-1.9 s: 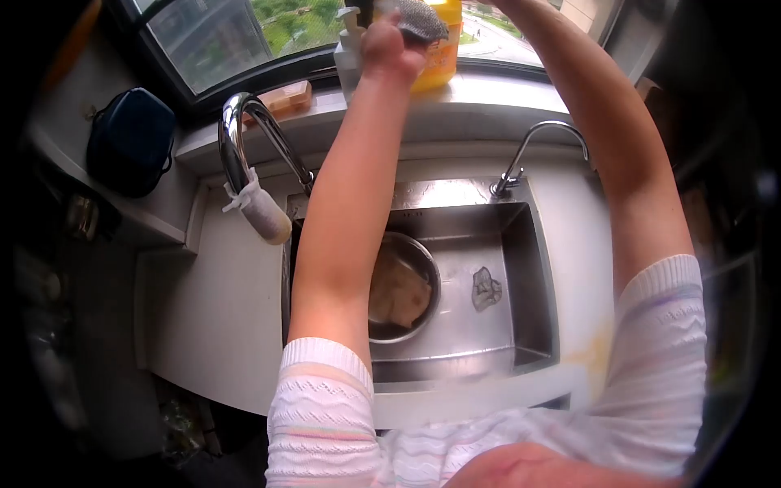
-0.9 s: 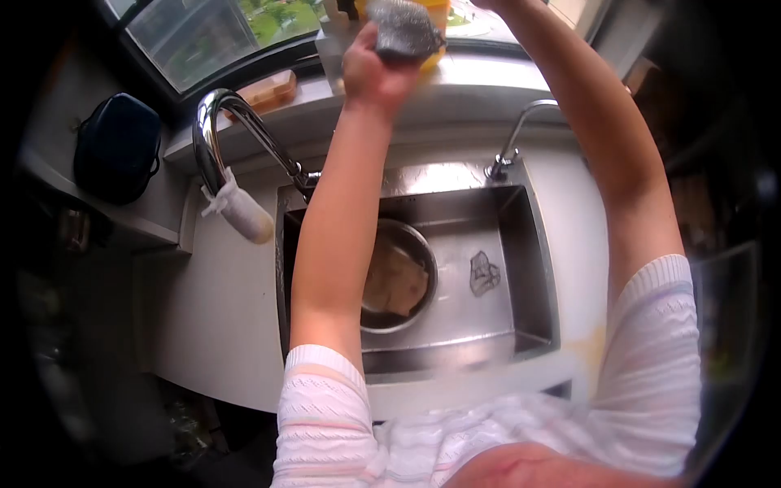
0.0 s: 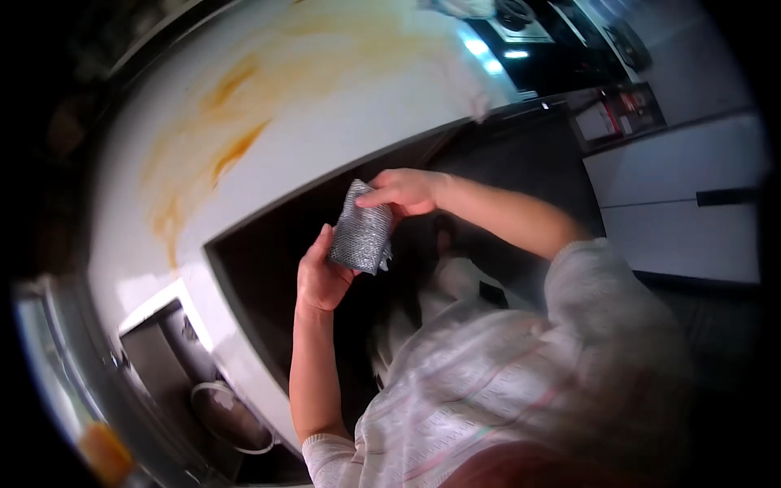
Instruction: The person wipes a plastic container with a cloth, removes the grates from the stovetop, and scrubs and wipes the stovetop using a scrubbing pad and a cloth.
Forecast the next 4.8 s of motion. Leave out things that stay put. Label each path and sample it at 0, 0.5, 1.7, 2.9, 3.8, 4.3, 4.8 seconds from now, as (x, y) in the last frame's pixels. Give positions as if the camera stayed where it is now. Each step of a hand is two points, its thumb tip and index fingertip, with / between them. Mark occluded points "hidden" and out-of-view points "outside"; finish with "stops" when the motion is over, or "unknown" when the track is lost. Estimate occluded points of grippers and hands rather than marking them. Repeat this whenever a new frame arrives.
silver mesh scrubbing pad: (362, 229) (568, 33) (535, 27) outside (540, 38) (515, 33) (495, 15)
white cloth with blue stripes and trim: (464, 7) (464, 7) (486, 42) (485, 42) (486, 40) stops
left hand: (326, 223)/(355, 216) (518, 61)/(515, 57) (506, 63)/(499, 63) (494, 53)/(490, 47) (497, 54)/(491, 45) (495, 53)/(491, 46) (505, 22)/(498, 14)
right hand: (361, 198)/(355, 210) (566, 34)/(562, 35) (538, 34)/(530, 21) (525, 8)/outside (548, 55)/(536, 39) (523, 54)/(512, 32) (541, 24)/(533, 15)

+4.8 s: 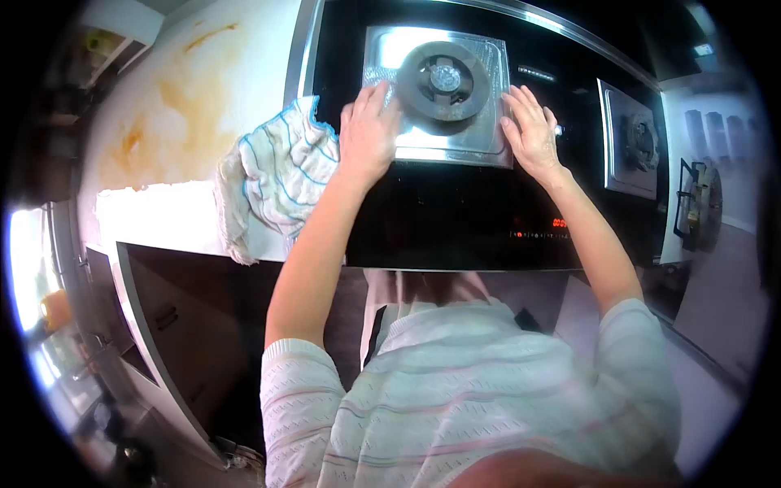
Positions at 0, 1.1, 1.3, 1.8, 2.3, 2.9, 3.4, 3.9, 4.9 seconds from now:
silver mesh scrubbing pad: (382, 98) (393, 49) (389, 22) (385, 18) (389, 70) (460, 144) (512, 111) (504, 105) (487, 129)
left hand: (396, 114)/(397, 93) (382, 68)/(398, 50) (371, 47)/(387, 31) (373, 42)/(383, 27) (407, 108)/(408, 86) (472, 156)/(470, 130) (525, 154)/(526, 126) (331, 197)/(328, 171) (316, 213)/(312, 188)

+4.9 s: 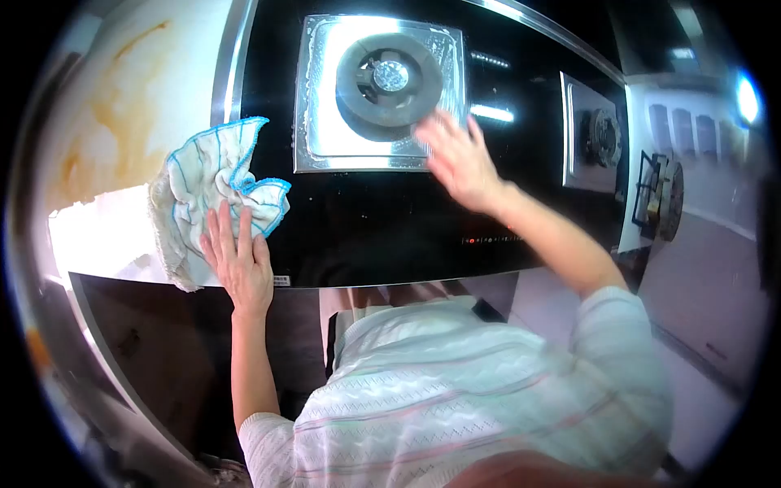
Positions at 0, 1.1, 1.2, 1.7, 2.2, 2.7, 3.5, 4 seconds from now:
silver mesh scrubbing pad: (437, 132) (355, 11) (369, 10) (412, 24) (354, 20) (408, 26) (390, 22) (454, 108)
right hand: (430, 152)/(420, 121) (378, 51)/(354, 38) (387, 37)/(367, 28) (419, 49)/(414, 47) (381, 42)/(372, 35) (408, 47)/(411, 40) (405, 49)/(403, 45) (435, 80)/(442, 80)

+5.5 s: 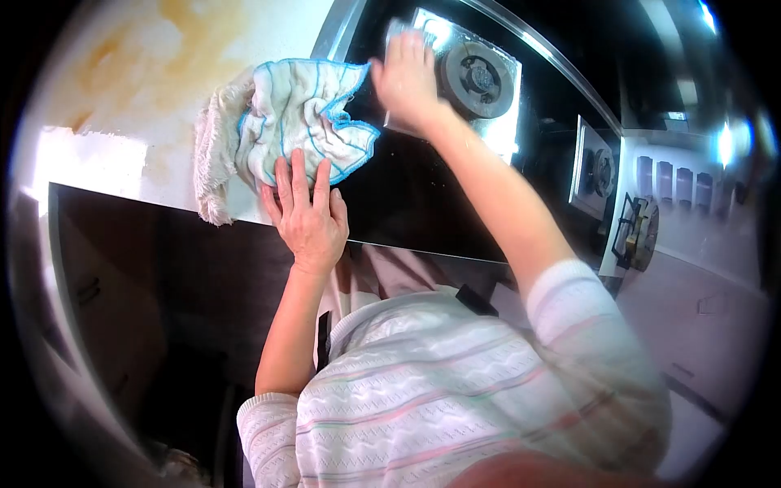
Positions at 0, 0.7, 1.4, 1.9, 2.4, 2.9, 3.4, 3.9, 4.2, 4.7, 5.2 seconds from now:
silver mesh scrubbing pad: (406, 43) (399, 102) (518, 134) (527, 112) (519, 86) (472, 136) (444, 116) (415, 74) (419, 77) (545, 109) (585, 166)
left hand: (329, 192)/(326, 160) (329, 193)/(326, 162) (330, 190)/(333, 160) (330, 192)/(334, 159) (332, 190)/(333, 156) (330, 190)/(332, 157) (458, 138)/(453, 114) (420, 100)/(426, 76) (421, 112)/(424, 86) (540, 133)/(547, 119) (580, 183)/(586, 172)
right hand: (375, 65)/(398, 37) (378, 125)/(392, 91) (495, 148)/(513, 122) (505, 131)/(517, 103) (506, 115)/(505, 92) (463, 164)/(463, 131) (501, 179)/(499, 160) (522, 158)/(522, 140) (522, 156)/(523, 137) (567, 209)/(568, 197) (603, 230)/(606, 222)

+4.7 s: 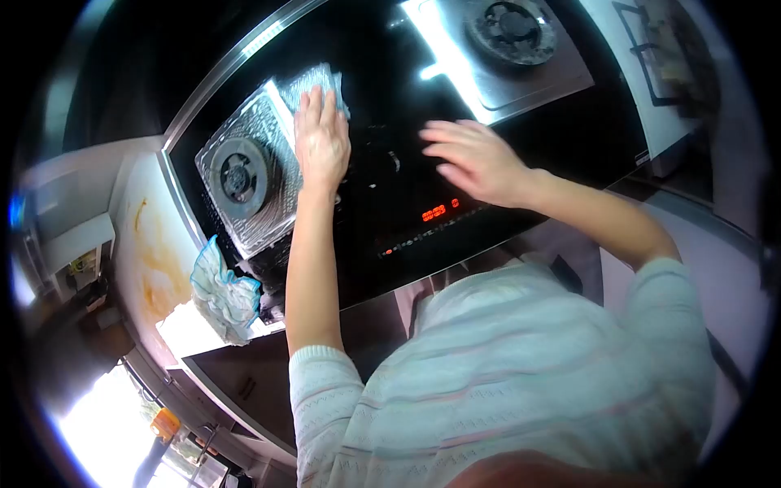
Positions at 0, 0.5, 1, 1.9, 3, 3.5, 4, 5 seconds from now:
silver mesh scrubbing pad: (314, 94) (468, 54) (457, 39) (587, 59) (564, 21) (486, 102) outside outside
left hand: (342, 114)/(333, 91) (478, 84)/(477, 56) (466, 69)/(463, 42) (575, 161)/(579, 112) (459, 188)/(465, 166) (483, 133)/(478, 111) outside outside
right hand: (445, 169)/(434, 151) (603, 96)/(600, 80) (603, 97)/(600, 77) (572, 79)/(569, 57) (557, 51)/(544, 27) (508, 137)/(497, 123) (568, 83)/(565, 53) (566, 82)/(563, 51)

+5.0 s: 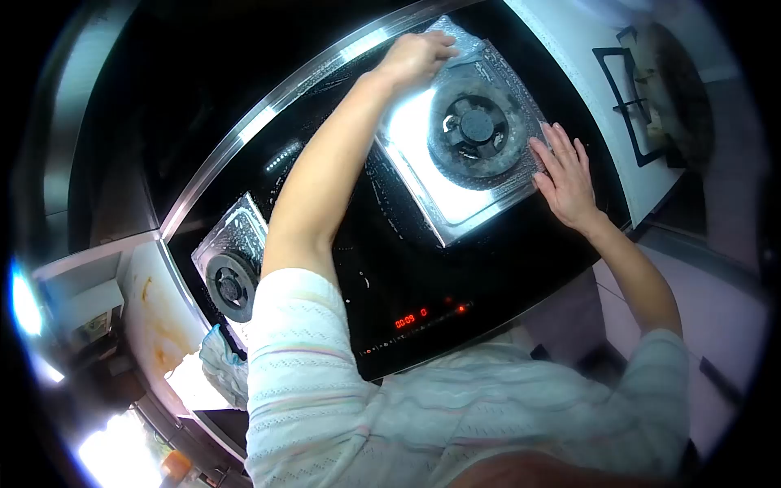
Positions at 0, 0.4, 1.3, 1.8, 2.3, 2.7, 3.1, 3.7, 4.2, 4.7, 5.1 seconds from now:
silver mesh scrubbing pad: (447, 39) (452, 43) (367, 199) (285, 239) (318, 305) (257, 364) (268, 379) (269, 390) (179, 285) (187, 307) (173, 262)
white cloth with blue stripes and trim: (223, 362) (223, 362) (223, 362) (223, 362) (223, 362) (223, 362) (223, 362) (232, 354) (244, 363) stops
left hand: (435, 63)/(451, 52) (434, 66)/(455, 58) (382, 221)/(367, 189) (346, 243)/(300, 223) (365, 318)/(320, 301) (293, 350)/(260, 351) (308, 365)/(272, 367) (242, 378)/(226, 373) (236, 392)/(232, 390) stops
right hand: (538, 174)/(534, 139) (537, 174)/(535, 139) (537, 171)/(532, 139) (537, 168)/(531, 139) (537, 166)/(530, 137) (537, 163)/(531, 133) (537, 164)/(530, 135) (303, 394)/(277, 382) (196, 308)/(183, 288) (205, 326)/(192, 306) (181, 278)/(177, 264)

